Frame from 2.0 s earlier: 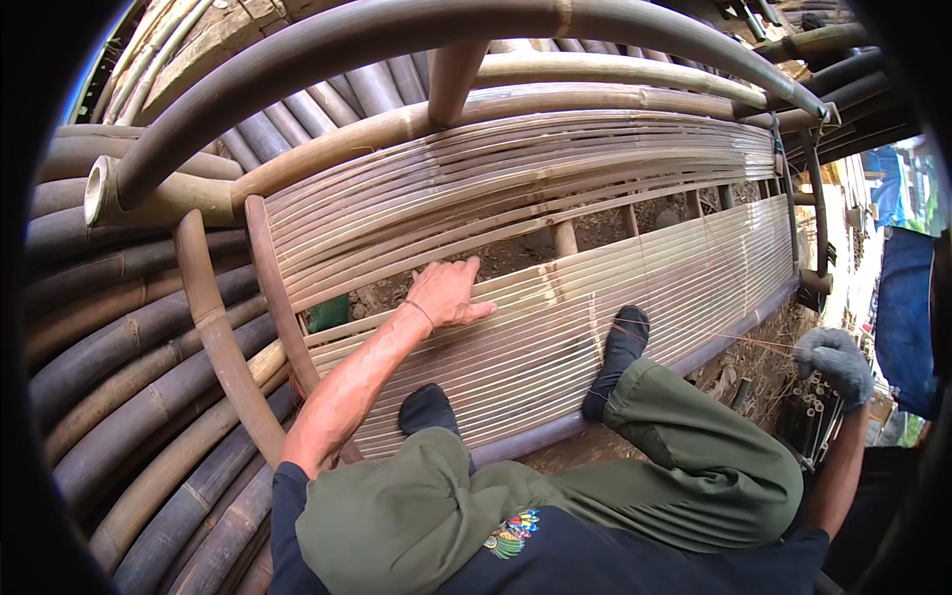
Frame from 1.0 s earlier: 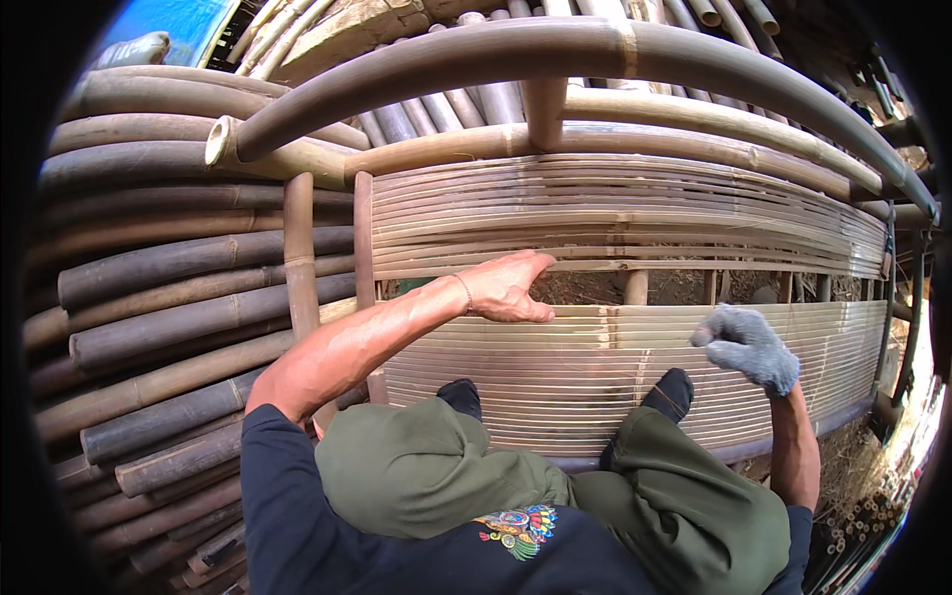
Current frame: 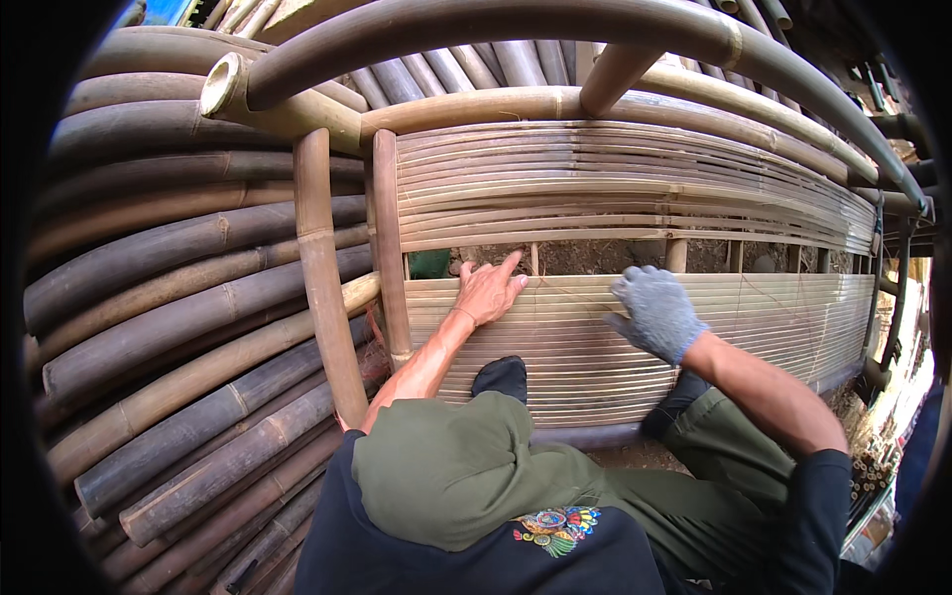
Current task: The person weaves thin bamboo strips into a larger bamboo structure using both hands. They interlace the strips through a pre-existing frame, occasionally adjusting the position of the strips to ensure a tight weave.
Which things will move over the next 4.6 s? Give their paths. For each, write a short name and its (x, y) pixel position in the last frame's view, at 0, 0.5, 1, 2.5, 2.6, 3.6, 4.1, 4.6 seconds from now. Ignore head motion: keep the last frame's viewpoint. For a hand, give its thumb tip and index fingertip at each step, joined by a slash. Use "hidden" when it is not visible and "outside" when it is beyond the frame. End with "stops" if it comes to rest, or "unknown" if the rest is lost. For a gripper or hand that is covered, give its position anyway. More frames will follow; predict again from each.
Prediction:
thin copper-colored string: (538, 290) (543, 303) (564, 266) hidden (597, 281) (536, 256) (558, 262) (623, 283)
left hand: (521, 278)/(514, 257) (526, 280)/(524, 275) (524, 280)/(523, 278) (495, 271)/(488, 267) (494, 270)/(489, 262) (525, 256)/(519, 257) stops
right hand: (616, 317)/(625, 298) (576, 313)/(588, 327) (586, 257)/(600, 278) (666, 281)/(664, 284) (720, 273)/(705, 277) (555, 260)/(555, 255) (613, 279)/(615, 271) (741, 321)/(743, 324)

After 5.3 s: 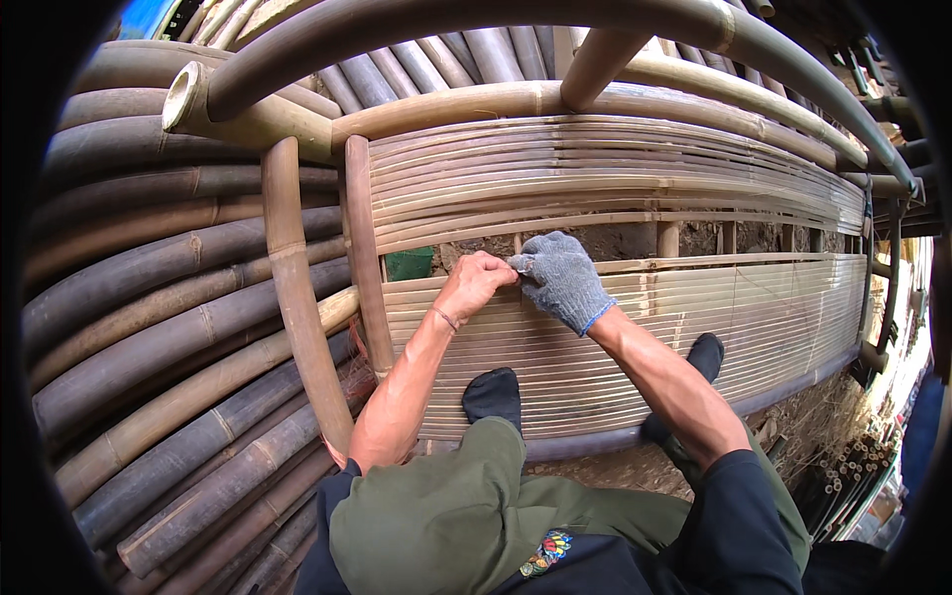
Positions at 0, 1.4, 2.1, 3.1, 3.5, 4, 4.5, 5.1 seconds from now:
thin copper-colored string: (515, 271) (528, 289) (550, 257) hidden hidden hidden hidden hidden
thin copper-colored string: hidden hidden hidden hidden (678, 268) (760, 254) (675, 250) (779, 357)
left hand: (512, 275)/(512, 278) (509, 279)/(506, 269) (514, 281)/(514, 270) (522, 434)/(524, 422) (631, 278)/(642, 267) (687, 243)/(682, 240) (694, 249)/(679, 244) (702, 254)/(686, 257)
right hand: (525, 281)/(518, 264) (536, 295)/(556, 289) (607, 245)/(607, 256) (778, 379)/(781, 373) (730, 285)/(735, 281) (839, 269)/(834, 273) (709, 250)/(703, 242) (841, 442)/(836, 448)

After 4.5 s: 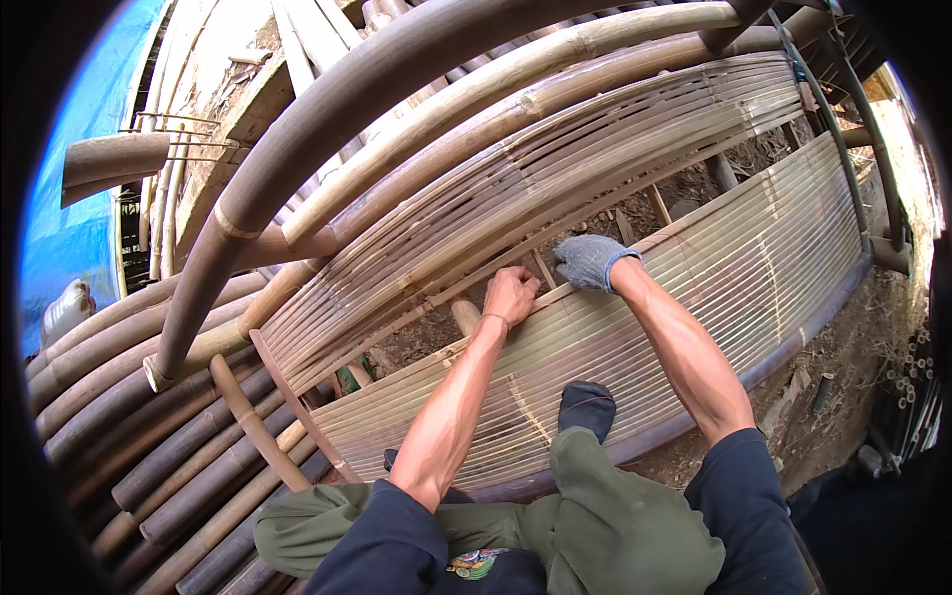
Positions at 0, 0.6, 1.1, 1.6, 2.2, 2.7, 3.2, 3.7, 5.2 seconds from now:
thin copper-colored string: (547, 277) (711, 355) (579, 321) (573, 310) (570, 326) (653, 304) (719, 285) (719, 285) hidden
thin copper-colored string: hidden hidden hidden hidden hidden hidden hidden (790, 252) (706, 298)
left hand: (539, 282)/(530, 279) (544, 287)/(540, 291) (551, 301)/(549, 298) (556, 297)/(550, 282) (553, 290)/(550, 295) (550, 286)/(541, 259) (676, 252)/(680, 246) (733, 213)/(725, 209) (620, 234)/(613, 212)
right hand: (562, 271)/(560, 262) (844, 434)/(837, 444) (658, 333)/(670, 306) (585, 317)/(601, 320) (580, 384)/(568, 368) (751, 366)/(744, 376) (735, 449)/(748, 437) (842, 308)/(831, 302) (816, 417)/(815, 410)

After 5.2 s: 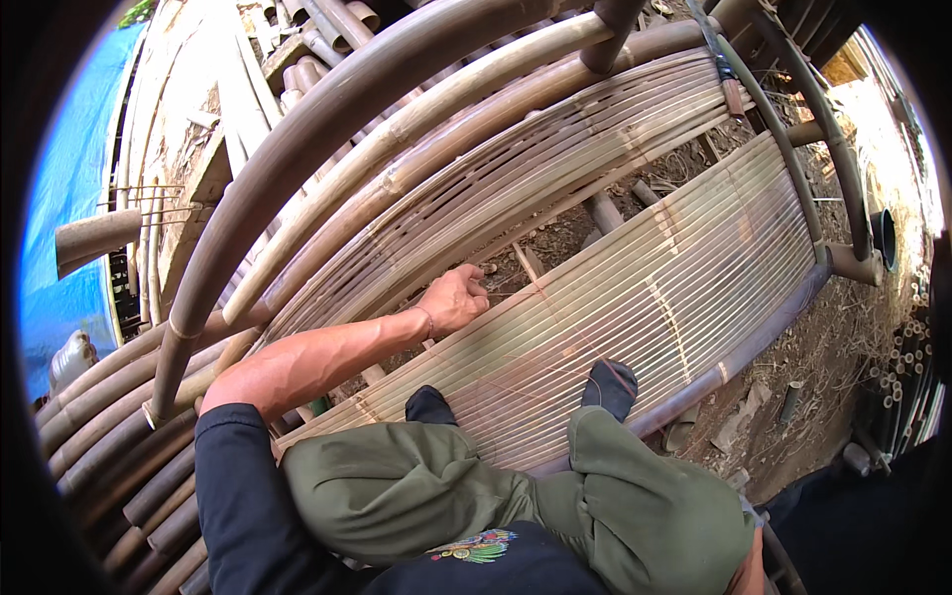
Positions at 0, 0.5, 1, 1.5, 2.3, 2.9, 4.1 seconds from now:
thin copper-colored string: (580, 350) (590, 380) (609, 394) (542, 294) (561, 258) (552, 315) hidden
left hand: (483, 296)/(484, 271) (566, 318)/(560, 304) (568, 420)/(564, 410) (524, 288)/(520, 299) (534, 296)/(527, 280) (528, 300)/(526, 294) (519, 23)/outside
right hand: (731, 459)/(733, 450) (705, 501)/(714, 501) (700, 424)/(714, 410) (549, 305)/(561, 301) (640, 181)/(622, 207) (578, 358)/(571, 348) (718, 410)/(721, 418)

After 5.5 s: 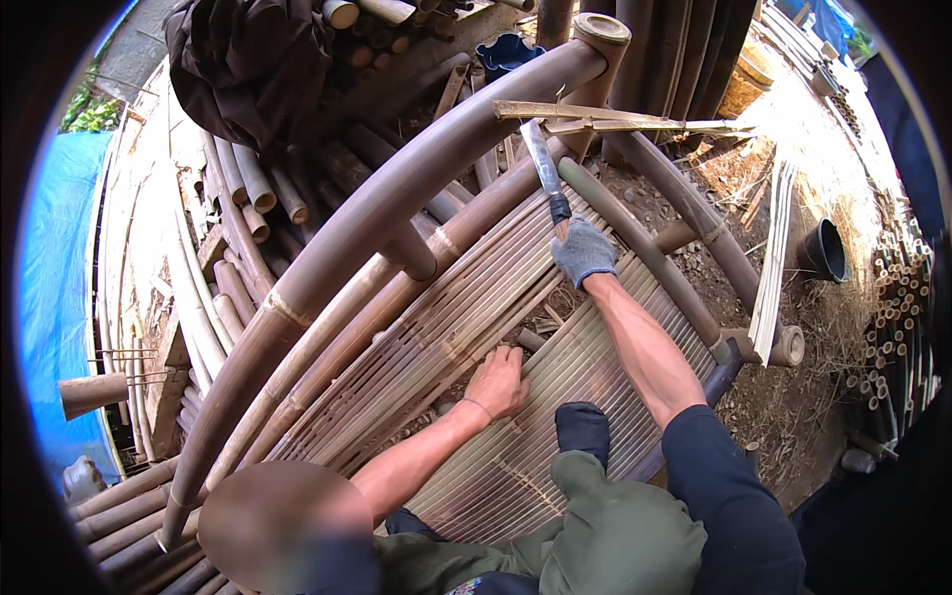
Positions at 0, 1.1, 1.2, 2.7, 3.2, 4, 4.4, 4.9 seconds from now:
thin copper-colored string: hidden (553, 320) (549, 324) (663, 427) (574, 340) (589, 328) (598, 358) hidden
left hand: (522, 383)/(517, 352) (532, 344)/(534, 341) (535, 341)/(536, 341) (557, 336)/(554, 350) (557, 343)/(553, 348) (563, 342)/(561, 348) (564, 339)/(562, 343) (451, 389)/(452, 372)
right hand: (553, 239)/(573, 226) (575, 286)/(578, 290) (570, 296)/(573, 300) (820, 503)/(821, 504) (585, 330)/(593, 319) (622, 319)/(635, 325) (636, 385)/(632, 381) (571, 277)/(571, 267)

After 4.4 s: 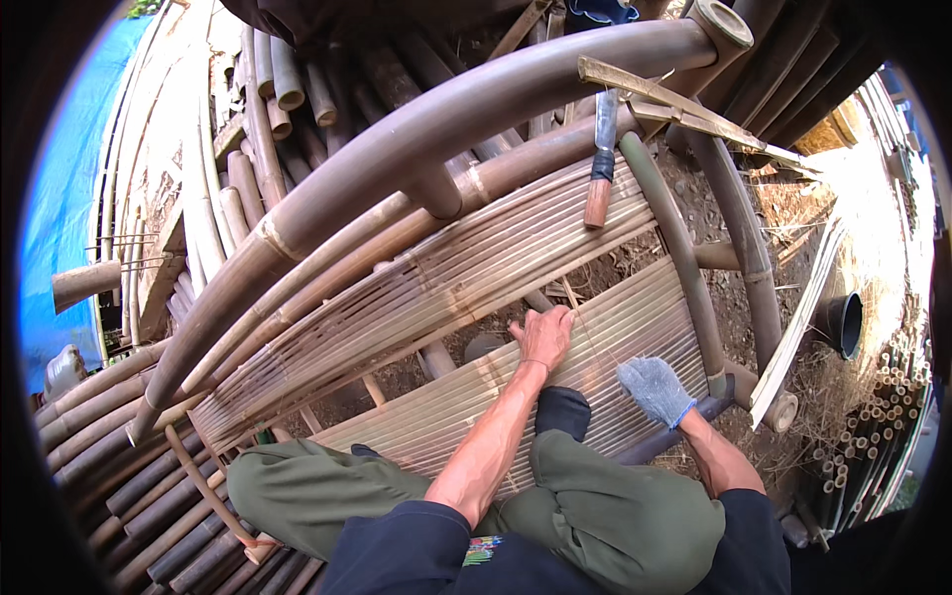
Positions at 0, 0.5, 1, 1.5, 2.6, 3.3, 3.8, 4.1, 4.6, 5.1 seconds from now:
long thin bamboo strip: (461, 323) (452, 313) (463, 358) (456, 380) (482, 371) (501, 388) (488, 398) (454, 305) (464, 327) (461, 351)
left hand: (570, 310)/(567, 312) (441, 329)/(446, 312) (461, 366)/(450, 362) (436, 408)/(418, 417) (472, 374)/(446, 379) (500, 387)/(462, 400) (461, 370)/(426, 395) (450, 322)/(442, 308) (461, 340)/(445, 343) (464, 365)/(446, 367)
right hand: (625, 381)/(623, 376) (598, 253)/(602, 242) (673, 317)/(663, 330) (729, 318)/(702, 308) (754, 252)/(718, 239) (721, 216)/(719, 242) (805, 249)/(777, 280) (603, 275)/(632, 245) (660, 422)/(697, 403) (589, 265)/(608, 251)

